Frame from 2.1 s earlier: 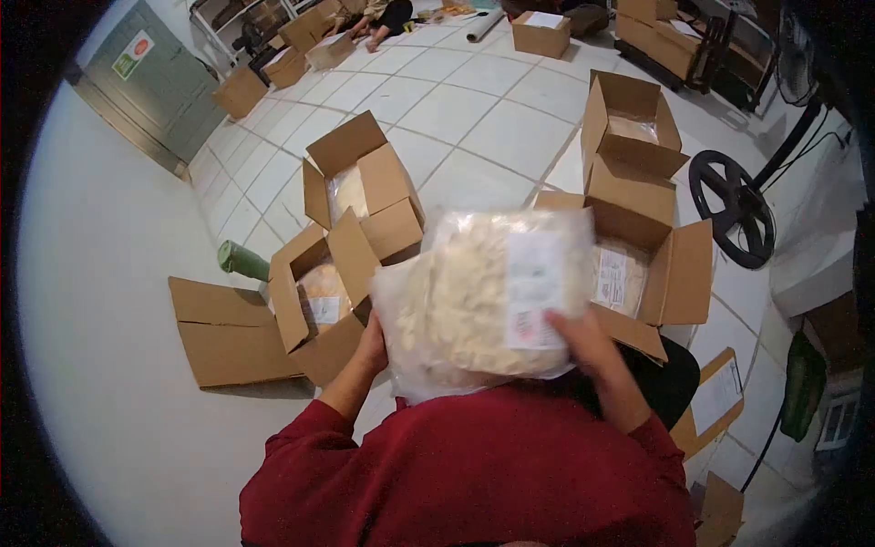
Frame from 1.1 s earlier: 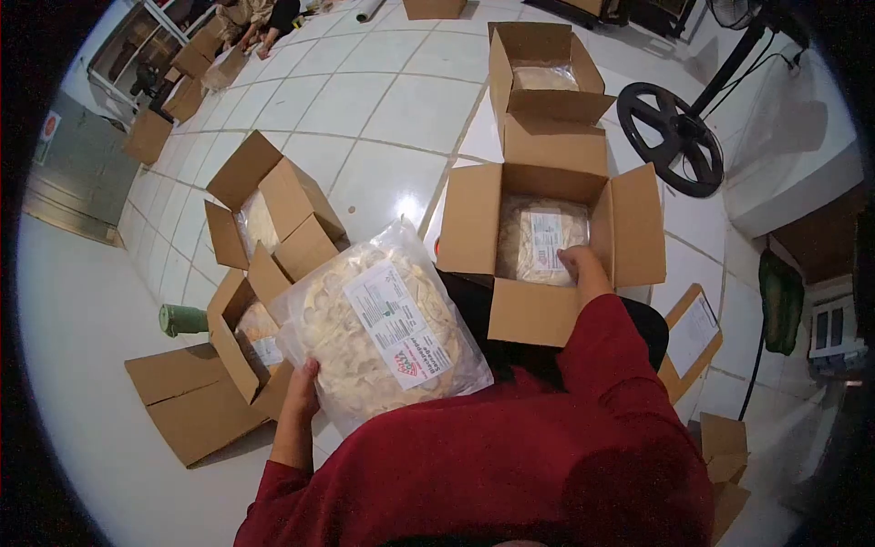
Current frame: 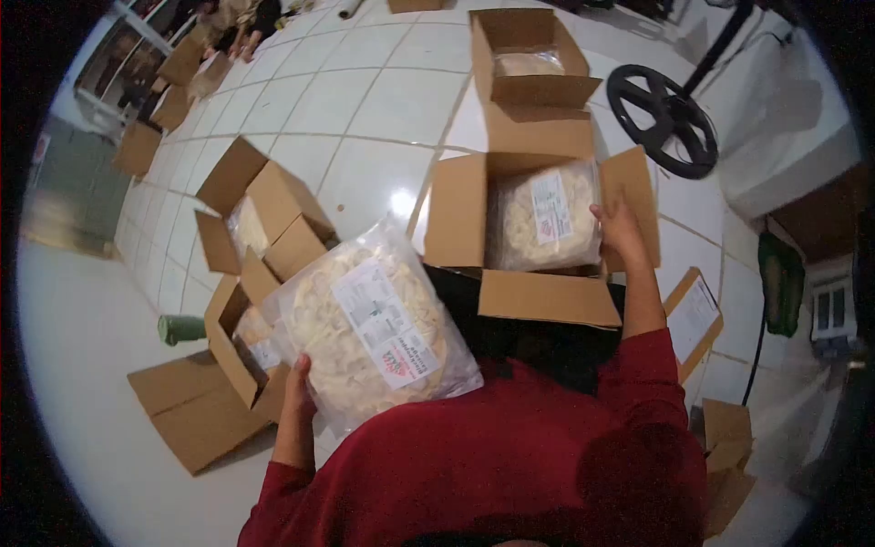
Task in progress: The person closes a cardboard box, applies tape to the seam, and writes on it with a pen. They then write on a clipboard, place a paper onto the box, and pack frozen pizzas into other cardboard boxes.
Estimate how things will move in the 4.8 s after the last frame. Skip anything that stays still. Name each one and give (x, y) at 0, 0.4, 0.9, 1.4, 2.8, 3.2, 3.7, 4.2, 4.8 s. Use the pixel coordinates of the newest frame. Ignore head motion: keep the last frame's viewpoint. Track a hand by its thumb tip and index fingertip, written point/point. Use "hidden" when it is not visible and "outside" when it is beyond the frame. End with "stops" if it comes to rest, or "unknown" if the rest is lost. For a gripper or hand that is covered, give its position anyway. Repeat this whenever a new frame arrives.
bagged frozen pizza with white label: (544, 216) (469, 259) (469, 259) (469, 259) hidden hidden hidden hidden hidden
bagged frozen pizza with white label: (372, 325) (362, 331) (369, 338) (585, 182) hidden hidden hidden hidden hidden
bagged frozen pizza with white label: hidden hidden hidden (375, 332) (543, 194) (539, 213) hidden hidden hidden
left hand: (302, 355)/(318, 344) (293, 354)/(319, 341) (294, 352)/(320, 342) (322, 348)/(314, 330) (485, 171)/(477, 170) (431, 187)/(411, 191) (518, 236)/(538, 196) (510, 197)/(514, 184) (540, 238)/(537, 204)
right hand: (593, 204)/(609, 191) (405, 332)/(420, 294) (397, 359)/(399, 310) (647, 201)/(642, 170) (606, 188)/(606, 181) (648, 204)/(643, 196) (605, 290)/(594, 243) (594, 248)/(608, 215) (597, 244)/(601, 233)

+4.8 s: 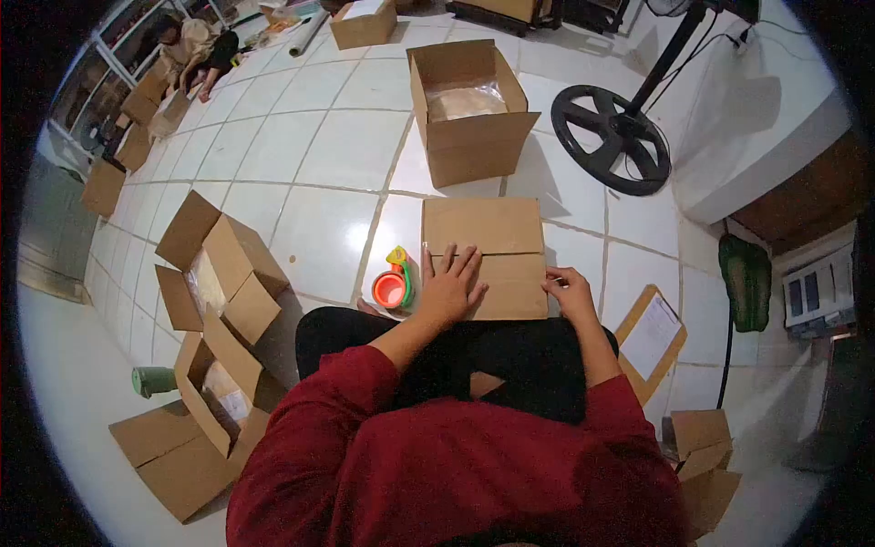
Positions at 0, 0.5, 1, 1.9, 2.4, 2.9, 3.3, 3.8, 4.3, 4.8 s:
orange and green tape dispenser: (392, 284) (392, 284) (392, 284) (392, 284) (392, 284) (393, 270) (414, 200) (528, 232) (507, 240) (499, 243)
left hand: (484, 285)/(478, 251) (483, 285)/(475, 252) (480, 280)/(477, 251) (495, 319)/(495, 261) (445, 245)/(441, 224) (391, 283)/(387, 277) (397, 212)/(396, 195) (486, 285)/(480, 252) (470, 262)/(468, 246) (468, 237)/(477, 243)
right hand: (544, 283)/(548, 271) (541, 277)/(550, 262) (517, 245)/(518, 216) (513, 205)/(523, 200) (493, 250)/(498, 221) (520, 249)/(511, 242) (520, 227)/(511, 222) (529, 241)/(540, 216) (520, 258)/(521, 222) (505, 261)/(509, 219)

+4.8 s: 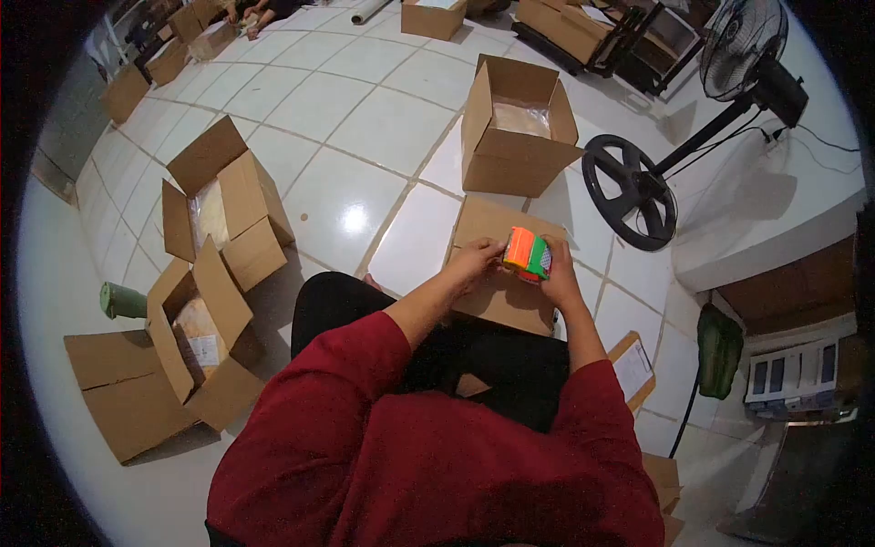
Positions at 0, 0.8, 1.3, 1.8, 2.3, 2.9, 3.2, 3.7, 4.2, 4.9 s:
orange and green tape dispenser: (526, 254) (515, 251) (517, 251) (522, 250) (570, 260) (587, 283) (583, 286) (569, 280) (592, 329) (598, 332)
left hand: (502, 241)/(507, 250) (414, 226)/(415, 235) (473, 235)/(450, 234) (544, 231)/(539, 229) (544, 224)/(538, 227) (548, 231)/(539, 229) (556, 256)/(553, 220) (557, 253)/(558, 222) (522, 288)/(533, 264) (471, 245)/(466, 247)
right hand: (527, 272)/(542, 235) (533, 269)/(512, 243) (518, 271)/(513, 243) (539, 268)/(514, 244) (591, 273)/(568, 252) (599, 298)/(587, 275) (589, 302)/(581, 278) (577, 287)/(562, 275) (593, 300)/(606, 290) (538, 264)/(528, 269)

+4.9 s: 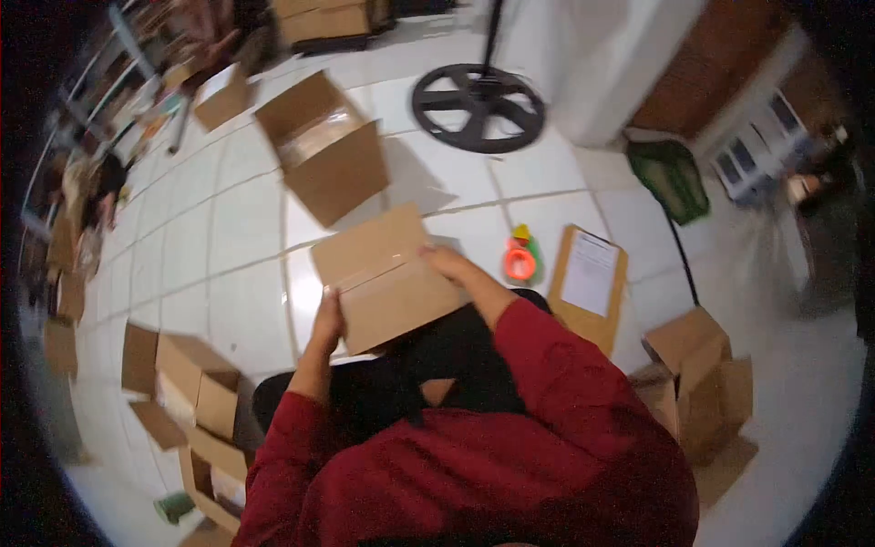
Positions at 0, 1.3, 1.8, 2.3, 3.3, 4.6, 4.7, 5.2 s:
black and clear pen: hidden hidden (615, 328) (638, 322) (582, 417) (546, 403) (546, 407) (533, 409)
brown clipboard with printed sheet: (588, 284) (588, 284) (581, 291) (592, 279) (368, 347) (390, 353) stops
left hand: (335, 287)/(342, 286) (329, 300)/(332, 300) (335, 300)/(335, 301) (340, 305)/(322, 290) (295, 405)/(296, 366) (312, 423)/(314, 381) (312, 423)/(315, 381) unknown
right hand: (414, 248)/(415, 255) (542, 305)/(531, 302) (593, 322)/(604, 321) (619, 310)/(625, 308) (633, 381)/(575, 341) (478, 360)/(499, 361) (478, 363)/(499, 364) (470, 362)/(486, 371)

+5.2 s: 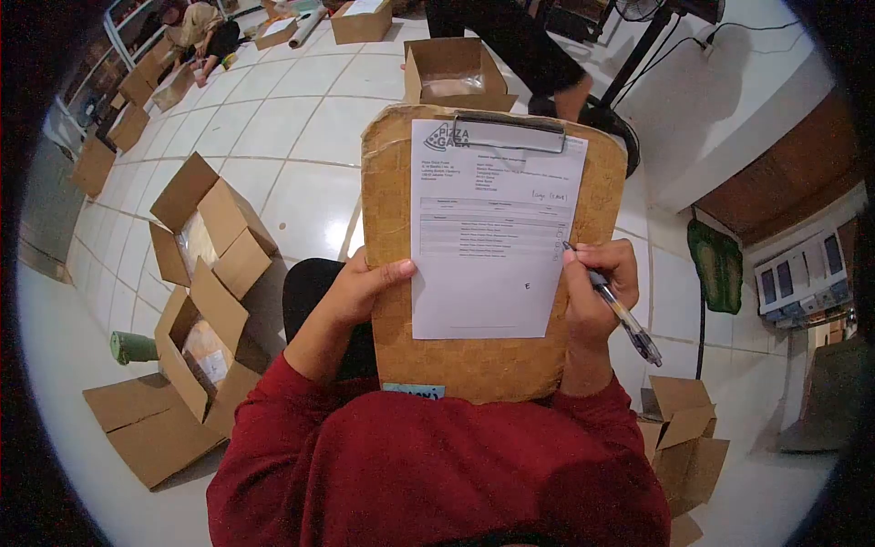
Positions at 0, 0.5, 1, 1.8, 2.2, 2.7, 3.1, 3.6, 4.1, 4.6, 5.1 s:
brown cardboard box: hidden hidden hidden hidden hidden (545, 199) (545, 199) (502, 200) (477, 201) (460, 202) (486, 198)
orange and green tape dispenser: hidden hidden hidden hidden hidden (580, 263) (591, 289) (596, 358) stops
black and clear pen: (612, 304) (609, 301) (611, 302) (612, 301) (628, 292) hidden hidden hidden (568, 284) (395, 225) (435, 210)
brown clipboard with printed sheet: (488, 249) (488, 249) (491, 248) (492, 251) (491, 250) (397, 216) (403, 198) (494, 219) (418, 222) (288, 254) (305, 224)
right hand: (572, 257)/(586, 262) (570, 252)/(582, 258) (570, 253)/(584, 262) (574, 254)/(584, 261) (585, 248)/(596, 255) (578, 268)/(591, 277) (584, 301)/(592, 310) (601, 372)/(618, 367) (529, 256)/(520, 247) (409, 211)/(411, 202) (451, 198)/(450, 187)

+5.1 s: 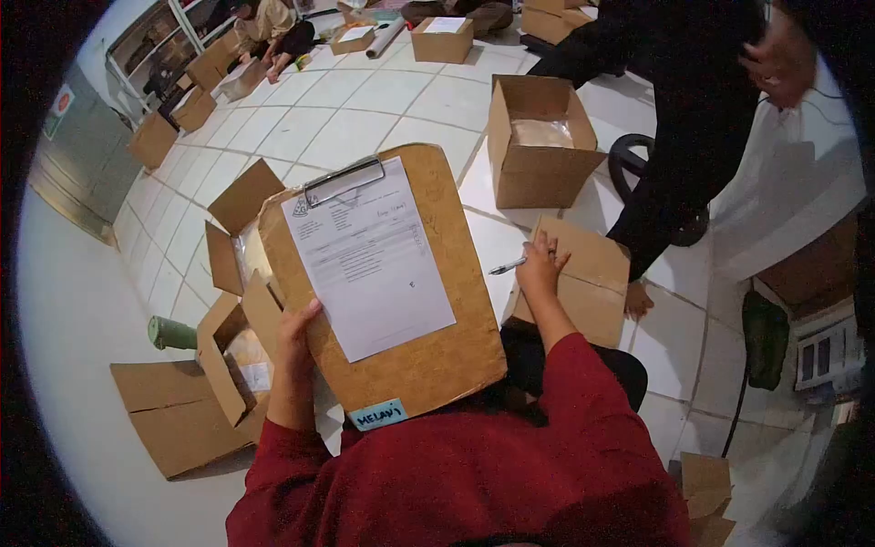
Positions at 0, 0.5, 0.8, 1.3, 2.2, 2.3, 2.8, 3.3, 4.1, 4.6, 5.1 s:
brown cardboard box: (574, 282) (582, 283) (584, 281) (594, 282) (678, 326) stops
black and clear pen: (510, 265) (511, 264) (513, 264) (517, 256) (650, 311) (648, 305) (529, 177) (521, 289) (684, 317) (680, 327) (680, 327)
brown clipboard with printed sheet: (381, 282) (407, 281) (411, 280) (406, 282) (408, 301) (409, 314) (412, 306) (390, 310) (376, 335) stops
brown cardboard box: (540, 142) (540, 142) (540, 142) (540, 142) (540, 142) (540, 142) (519, 131) (525, 193) (531, 269) (517, 274) (522, 276)
bagged frozen pizza with orange topping: (540, 133) (540, 133) (540, 133) (540, 133) (540, 133) (540, 133) (534, 128) (531, 195) (527, 278) (527, 278) (529, 271)
left hand: (314, 299)/(314, 276) (343, 299)/(346, 275) (346, 299)/(347, 272) (343, 297)/(336, 273) (350, 304)/(354, 297) (353, 316)/(359, 303) (358, 314)/(362, 305) (331, 316)/(340, 305) (324, 344)/(329, 340) (490, 320)/(499, 296) (473, 323)/(472, 296)
right hand: (528, 256)/(528, 243) (527, 258)/(529, 247) (529, 257)/(530, 246) (536, 251)/(536, 242) (656, 311)/(658, 296) (650, 300)/(654, 288) (541, 157)/(539, 138) (537, 272)/(533, 267) (684, 332)/(695, 332) (543, 236)/(542, 223) (555, 282)/(578, 293)

